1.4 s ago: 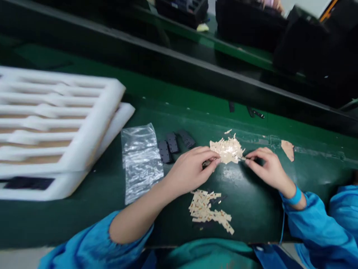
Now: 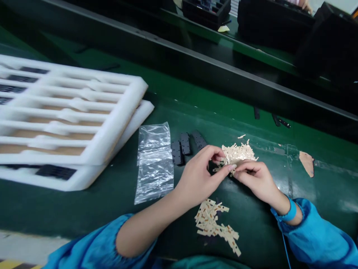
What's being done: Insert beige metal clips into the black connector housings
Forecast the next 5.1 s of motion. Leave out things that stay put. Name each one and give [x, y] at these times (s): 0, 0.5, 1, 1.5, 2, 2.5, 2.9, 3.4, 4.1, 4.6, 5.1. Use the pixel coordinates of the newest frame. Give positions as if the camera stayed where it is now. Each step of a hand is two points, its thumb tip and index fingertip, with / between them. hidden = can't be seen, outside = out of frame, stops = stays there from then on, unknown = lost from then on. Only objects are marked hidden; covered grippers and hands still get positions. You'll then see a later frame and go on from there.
small beige and black clip: [233, 171] [234, 167] [237, 168] [237, 171] [237, 171] [236, 174] [236, 177] [238, 173] [238, 174] [239, 180] [237, 174]
left hand: [230, 165]/[227, 161] [226, 170]/[236, 170] [227, 166]/[229, 168] [231, 174]/[237, 177] [231, 174]/[238, 173] [231, 177]/[235, 181] [227, 168]/[227, 173] [234, 174]/[236, 181] [233, 174]/[237, 179] [232, 182]/[240, 186] [231, 174]/[235, 177]
right hand: [233, 175]/[233, 180] [235, 169]/[232, 174] [241, 171]/[240, 176] [238, 174]/[237, 180] [239, 174]/[239, 179] [238, 176]/[237, 181] [239, 180]/[238, 185] [243, 175]/[242, 181] [242, 174]/[237, 181] [236, 173]/[237, 186] [239, 177]/[238, 186]

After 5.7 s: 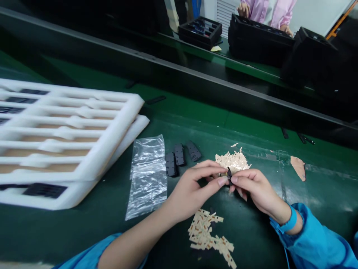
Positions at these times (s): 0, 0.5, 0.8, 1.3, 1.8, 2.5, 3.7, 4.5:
black plastic housing: [171, 164] [171, 164] [171, 164] [171, 164] [171, 164] [173, 162] [220, 182] [223, 187]
small beige and black clip: [229, 176] [230, 181] [230, 180] [232, 185] [232, 181] [232, 194] [243, 175] [229, 186]
left hand: [224, 177]/[229, 173] [225, 185]/[231, 188] [228, 184]/[231, 190] [231, 181]/[229, 188] [235, 179]/[226, 187] [191, 159]/[186, 153] [221, 188]/[220, 186] [219, 198]/[225, 175]
right hand: [229, 180]/[228, 191] [230, 183]/[232, 182] [231, 181]/[233, 180] [228, 187]/[232, 187] [230, 185]/[232, 187] [228, 190]/[229, 191] [240, 179]/[241, 177] [230, 187]/[230, 189]

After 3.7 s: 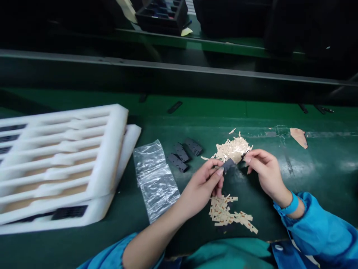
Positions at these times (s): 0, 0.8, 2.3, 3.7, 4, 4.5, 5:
black plastic housing: [225, 167] [229, 170] stops
small beige and black clip: [245, 155] [235, 168] [233, 169] [233, 170] hidden hidden hidden
left hand: [227, 171]/[226, 170] [228, 180]/[229, 160] stops
right hand: [243, 159]/[244, 158] [235, 169]/[236, 170] [234, 169]/[236, 172] [234, 170]/[236, 171] [234, 170]/[237, 172] [234, 169]/[237, 168] [230, 174]/[237, 177]

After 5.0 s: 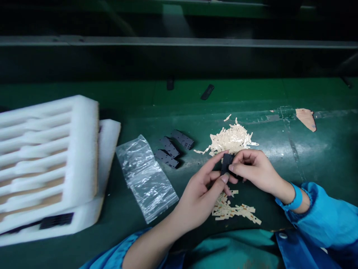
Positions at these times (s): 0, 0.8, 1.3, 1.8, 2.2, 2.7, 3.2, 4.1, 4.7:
black plastic housing: [227, 165] [226, 166] [226, 167] [225, 168] [223, 177] [225, 174] [226, 184] [313, 79] [313, 79]
left hand: [227, 175]/[226, 152] [228, 177]/[226, 152] [224, 172]/[227, 153] [225, 173]/[229, 154] [223, 176]/[236, 159] [224, 174]/[238, 162] [227, 180]/[240, 177] [224, 176]/[226, 174] [229, 182]/[225, 193]
right hand: [227, 168]/[235, 171] [228, 169]/[235, 171] [226, 166]/[236, 174] [229, 164]/[236, 173] [227, 179]/[240, 173] [239, 161]/[244, 163] [237, 172]/[242, 160] [246, 161]/[248, 159] [233, 189]/[239, 187]

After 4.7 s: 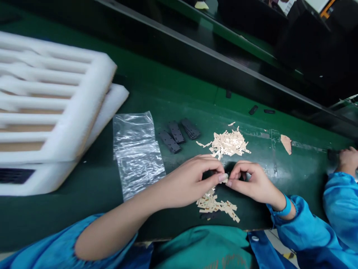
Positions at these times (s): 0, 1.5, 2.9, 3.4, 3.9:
small beige and black clip: [225, 179] [246, 153] [227, 157] [232, 159] [232, 162]
left hand: [227, 175]/[219, 186] [222, 160]/[222, 155] [214, 170]/[216, 167] [231, 156]/[230, 161] [228, 159]/[229, 163]
right hand: [226, 183]/[230, 183] [245, 153]/[244, 156] [233, 159]/[233, 159] [233, 163]/[231, 165] [232, 164]/[230, 167]

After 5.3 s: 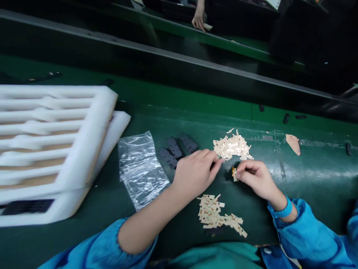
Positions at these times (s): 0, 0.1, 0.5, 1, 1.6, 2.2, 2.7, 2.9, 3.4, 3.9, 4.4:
small beige and black clip: [234, 174] [235, 172] [236, 171] [230, 169] [231, 173] [231, 173] [223, 163] [228, 172] [233, 166] [230, 170] [231, 172]
left hand: [220, 160]/[217, 167] [225, 167]/[224, 170] [225, 163]/[228, 165] [224, 171]/[226, 178] [226, 175]/[229, 180] [227, 175]/[230, 181] [218, 163]/[218, 169] [224, 173]/[225, 179] [225, 169]/[230, 168] [226, 174]/[230, 178] [226, 175]/[231, 181]
right hand: [235, 175]/[235, 179] [237, 174]/[236, 178] [236, 173]/[236, 177] [235, 173]/[234, 175] [235, 177]/[231, 183] [236, 176]/[230, 182] [228, 167]/[233, 167] [234, 160]/[231, 172] [234, 166]/[231, 176] [231, 173]/[232, 174] [231, 174]/[231, 176]

